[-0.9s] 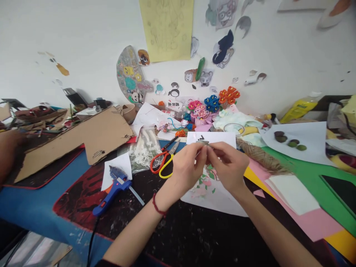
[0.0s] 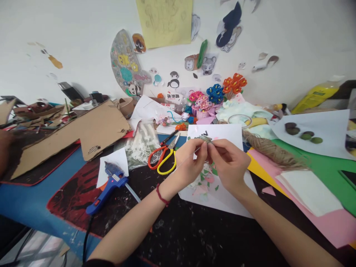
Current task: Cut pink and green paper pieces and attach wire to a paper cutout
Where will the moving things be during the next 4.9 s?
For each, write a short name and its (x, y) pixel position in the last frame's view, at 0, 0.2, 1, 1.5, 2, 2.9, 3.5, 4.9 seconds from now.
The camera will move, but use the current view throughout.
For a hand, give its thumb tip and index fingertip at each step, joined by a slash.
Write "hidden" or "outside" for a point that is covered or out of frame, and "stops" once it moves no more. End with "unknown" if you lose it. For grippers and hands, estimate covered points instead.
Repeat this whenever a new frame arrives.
small grey-green paper cutout: (205, 139) (204, 139) (204, 140) (204, 140) (204, 140) (203, 140) (202, 141) (208, 145)
thin metal wire: hidden hidden (186, 170) (186, 169) (185, 171) (189, 173) (193, 177) hidden
left hand: (205, 146)/(205, 147) (205, 146)/(205, 147) (207, 149)/(206, 148) (207, 149)/(208, 148) (206, 148)/(207, 148) (205, 149)/(207, 150) (205, 150)/(207, 152) (207, 150)/(208, 154)

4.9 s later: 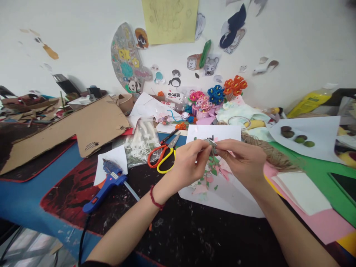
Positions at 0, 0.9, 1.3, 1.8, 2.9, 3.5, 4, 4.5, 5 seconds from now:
thin metal wire: hidden (197, 179) (196, 181) hidden (217, 176) (220, 176) (219, 176) (177, 139) (183, 157)
left hand: (210, 150)/(211, 154) (210, 156)/(213, 161) (210, 150)/(210, 152) (213, 148)/(210, 156) (222, 190)/(217, 193) (218, 161)/(220, 156) (220, 166)/(221, 160) (201, 138)/(198, 138) (211, 150)/(210, 149)
right hand: (218, 149)/(214, 153) (219, 151)/(213, 154) (213, 153)/(211, 150) (214, 148)/(213, 147) (216, 144)/(218, 150) (217, 144)/(218, 147) (218, 145)/(217, 148) (218, 145)/(216, 148) (216, 149)/(214, 151)

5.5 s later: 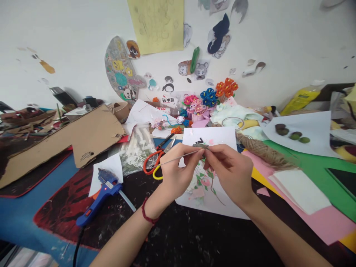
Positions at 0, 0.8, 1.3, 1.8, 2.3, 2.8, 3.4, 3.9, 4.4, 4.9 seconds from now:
small grey-green paper cutout: (201, 146) (201, 147) (201, 147) (200, 147) (198, 147) (199, 150) (201, 152) (203, 155) (203, 156) (200, 151)
thin metal wire: (176, 159) (182, 167) (177, 163) (177, 167) (178, 169) (179, 174) (175, 155) (180, 159) (179, 166) (173, 170)
left hand: (202, 155)/(201, 153) (203, 155)/(201, 160) (203, 154)/(201, 159) (203, 155)/(201, 159) (201, 155)/(201, 160) (202, 157)/(200, 163) (201, 154)/(197, 158) (205, 157)/(201, 163) (203, 160)/(199, 165) (201, 156)/(199, 161)
right hand: (207, 153)/(205, 154) (206, 155)/(206, 156) (206, 154)/(205, 156) (206, 156)/(205, 156) (207, 155)/(204, 156) (210, 159)/(204, 158) (209, 156)/(203, 155) (215, 156)/(205, 158) (211, 158)/(206, 160) (206, 160)/(204, 161)

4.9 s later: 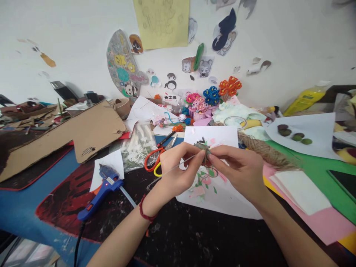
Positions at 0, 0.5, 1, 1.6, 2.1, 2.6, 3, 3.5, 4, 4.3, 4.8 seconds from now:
small grey-green paper cutout: (203, 149) (204, 149) (204, 150) (208, 161) (208, 163) (209, 166) (210, 168) (212, 168) (207, 155) (207, 154) (205, 152)
thin metal wire: (175, 168) (174, 163) (175, 166) (179, 157) (182, 158) (183, 163) (181, 164) (182, 167) (179, 166) (181, 169) (181, 175)
left hand: (204, 155)/(202, 159) (204, 154)/(200, 159) (205, 156)/(203, 159) (208, 158)/(203, 163) (210, 160)/(205, 165) (210, 163)/(205, 168) (211, 165)/(206, 170) (211, 165)/(206, 171) (208, 159)/(206, 164) (208, 158)/(206, 163) (208, 158)/(208, 161)
right hand: (209, 158)/(207, 159) (211, 159)/(209, 158) (213, 158)/(208, 157) (215, 157)/(209, 159) (220, 158)/(210, 162) (219, 158)/(210, 164) (213, 161)/(211, 166) (213, 162)/(210, 165) (209, 162)/(208, 158) (209, 160)/(207, 156) (209, 159)/(208, 161)

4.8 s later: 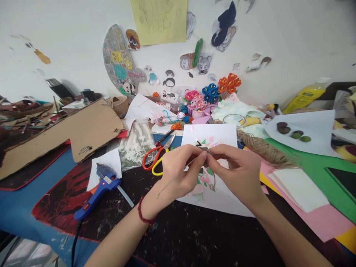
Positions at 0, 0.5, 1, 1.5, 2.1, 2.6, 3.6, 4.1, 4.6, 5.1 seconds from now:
thin metal wire: (178, 174) (176, 180) (176, 181) (176, 181) (181, 190) (174, 176) (182, 179) (180, 185) (179, 190) (181, 191)
right hand: (207, 157)/(206, 159) (210, 156)/(208, 159) (208, 158)/(207, 159) (210, 157)/(208, 160) (210, 158)/(205, 158) (210, 159)/(207, 157) (213, 154)/(210, 157) (213, 155)/(210, 157) stops

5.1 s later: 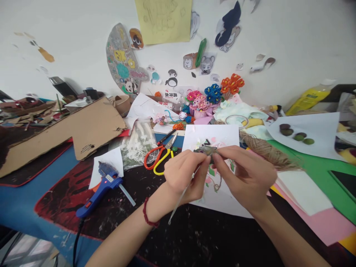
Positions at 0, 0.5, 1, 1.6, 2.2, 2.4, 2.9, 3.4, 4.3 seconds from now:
thin metal wire: (184, 191) (178, 175) (177, 178) (188, 172) (191, 170) (190, 195) (192, 171) (181, 188) (183, 189)

